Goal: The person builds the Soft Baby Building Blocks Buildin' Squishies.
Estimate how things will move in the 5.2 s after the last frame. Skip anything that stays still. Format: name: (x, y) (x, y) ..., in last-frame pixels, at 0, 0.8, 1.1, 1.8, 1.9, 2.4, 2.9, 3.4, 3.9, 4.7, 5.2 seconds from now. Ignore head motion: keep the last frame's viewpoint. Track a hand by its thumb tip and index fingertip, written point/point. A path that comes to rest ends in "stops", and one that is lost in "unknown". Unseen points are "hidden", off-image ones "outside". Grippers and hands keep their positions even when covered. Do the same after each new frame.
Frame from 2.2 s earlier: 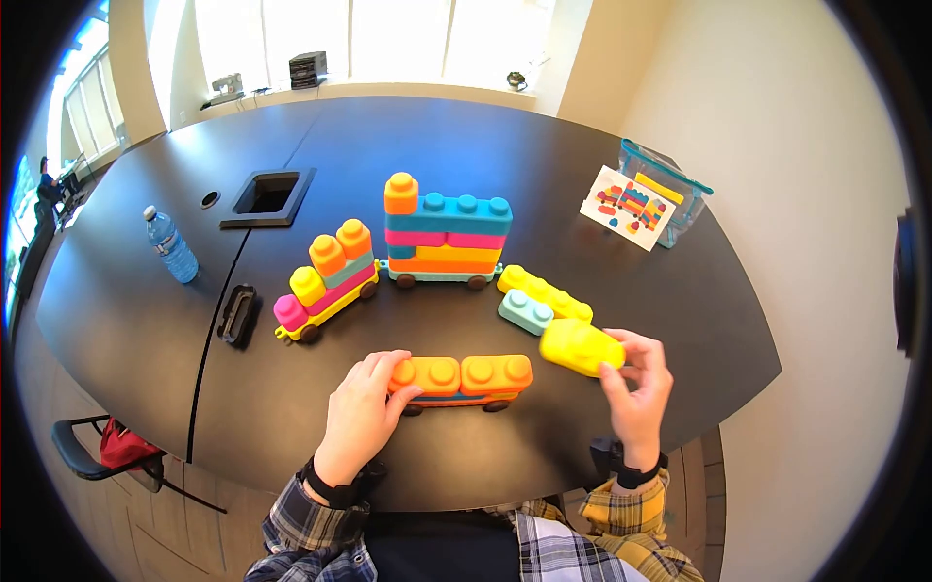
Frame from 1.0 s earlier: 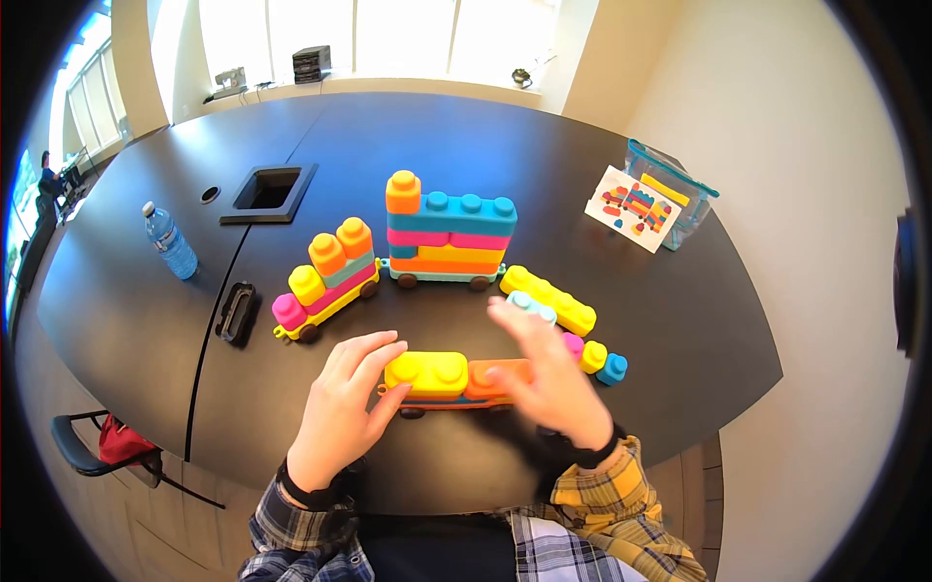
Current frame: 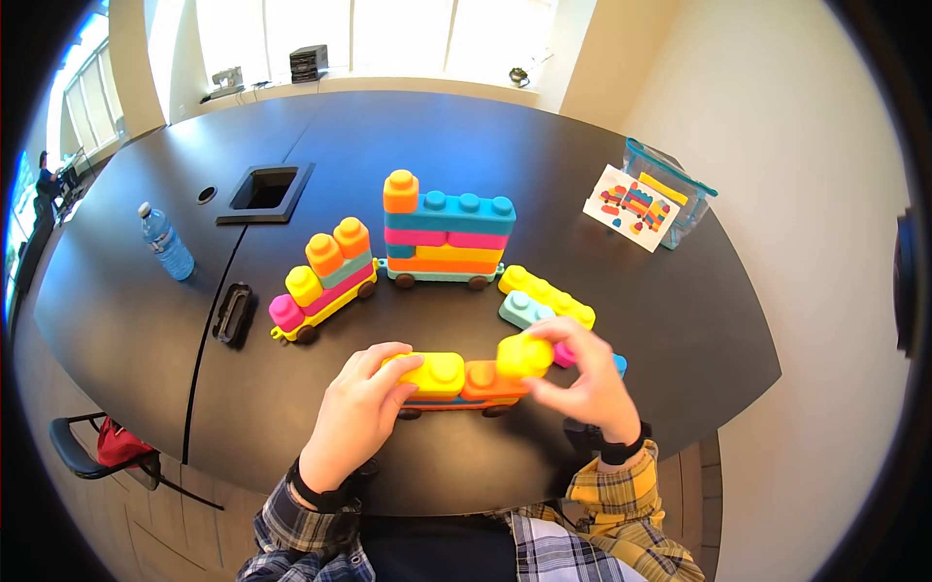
yellow two-stud block: (427, 372) (426, 375) (422, 374) (424, 373) (425, 374) (424, 374) (426, 375) (428, 376) (442, 394) stops
yellow single-stud block: (523, 356) (495, 382) stops
blue single-stud block: (619, 364) (619, 364) (611, 369) (532, 371) (530, 370) (536, 372) (537, 388) stops
long yellow four-stud block: (549, 295) (549, 295) (549, 295) (549, 295) (549, 295) (549, 295) (551, 297) (577, 270) (473, 358) stops
left hand: (407, 386)/(414, 358) (407, 386)/(413, 351) (404, 384)/(395, 338) (409, 384)/(398, 347) (410, 385)/(399, 346) (409, 384)/(398, 347) (416, 385)/(399, 349) (410, 381)/(397, 340) (403, 370)/(399, 323) (412, 375)/(402, 336) (411, 376)/(404, 333)
right hand: (528, 377)/(534, 331) (517, 384)/(525, 320) (599, 374)/(611, 338) (523, 393)/(519, 345) (518, 394)/(513, 346) (517, 397)/(515, 343) (578, 323)/(585, 301) (610, 304)/(618, 289) (542, 367)/(542, 335) (534, 373)/(534, 339) (547, 312)/(558, 296)

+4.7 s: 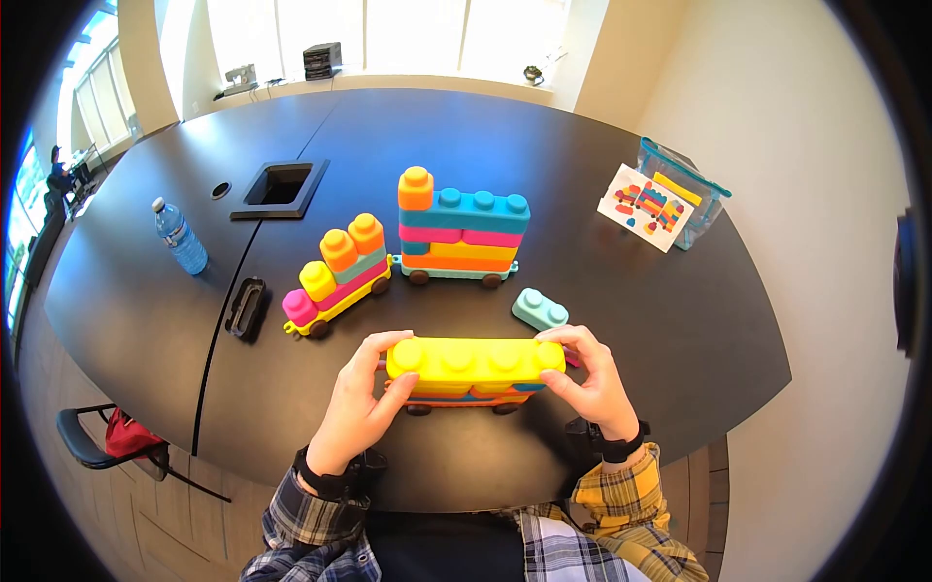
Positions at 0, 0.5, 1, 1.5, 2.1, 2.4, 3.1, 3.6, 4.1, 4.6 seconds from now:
orange wheeled block wagon: (465, 402) (464, 403) (470, 404) (469, 404) (472, 403) (472, 402) (473, 404) (512, 370) (579, 323) (573, 319)
yellow two-stud block: (438, 388) (438, 388) (438, 388) (438, 388) (438, 388) (438, 388) (438, 388) (496, 343) (574, 276) (571, 275)
yellow single-stud block: (492, 387) (492, 387) (492, 387) (492, 387) (492, 387) (492, 387) (492, 387) (561, 359) (609, 304) (606, 301)
blue single-stud block: (529, 387) (529, 387) (529, 387) (529, 387) (529, 387) (529, 387) (529, 387) (592, 365) (628, 320) (629, 321)
long yellow four-stud block: (475, 359) (477, 360) (482, 364) (483, 368) (486, 371) (488, 371) (488, 374) (538, 332) (602, 281) (603, 277)
pale blue two-stud block: (539, 310) (541, 311) (522, 316) (493, 349) (495, 349) (495, 349) (495, 349) (557, 309) (618, 258) (621, 257)
pink single-stud block: (572, 356) (572, 356) (572, 356) (581, 352) (586, 349) (587, 344) (567, 348) (619, 325) (654, 292) (658, 292)
left hand: (415, 371)/(406, 332) (414, 372)/(408, 329) (421, 373)/(413, 330) (424, 372)/(414, 329) (424, 372)/(413, 329) (425, 372)/(415, 329) (429, 376)/(418, 327) (474, 332)/(474, 288) (557, 266)/(558, 233) (539, 284)/(547, 236)
right hand: (536, 372)/(537, 338) (554, 311)/(566, 295) (548, 313)/(552, 291) (507, 351)/(523, 324) (572, 349)/(578, 313) (578, 356)/(583, 324) (548, 377)/(549, 318) (569, 364)/(576, 323) (615, 316)/(633, 288) (629, 324)/(665, 281)

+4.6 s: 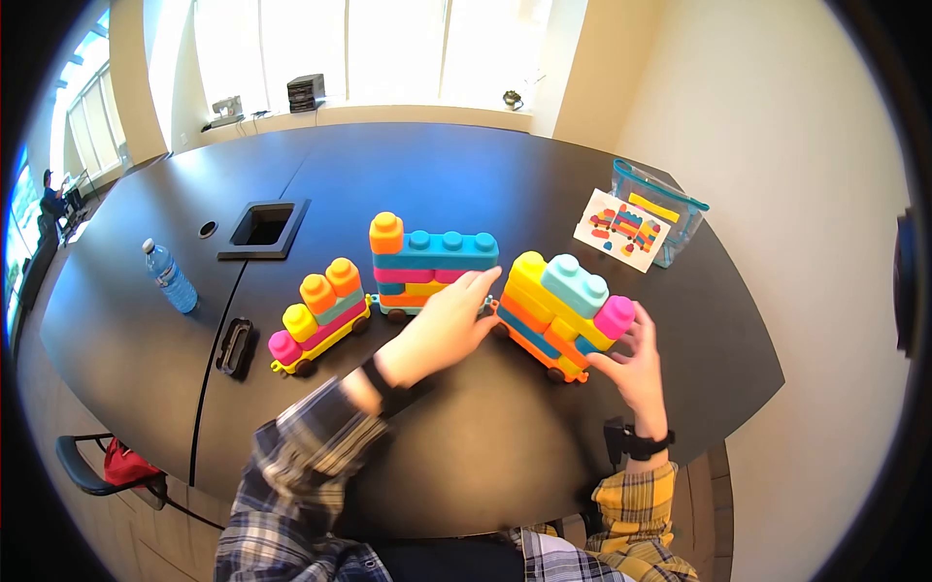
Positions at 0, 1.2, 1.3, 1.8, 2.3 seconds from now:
left hand: (491, 317)/(497, 270) (140, 469)/(162, 481) (129, 467)/(152, 478) (178, 361)/(167, 356) (241, 353)/(218, 336)
right hand: (589, 350)/(627, 304) (735, 444)/(711, 453) (733, 442)/(709, 451) (737, 435)/(711, 447) (718, 440)/(688, 451)

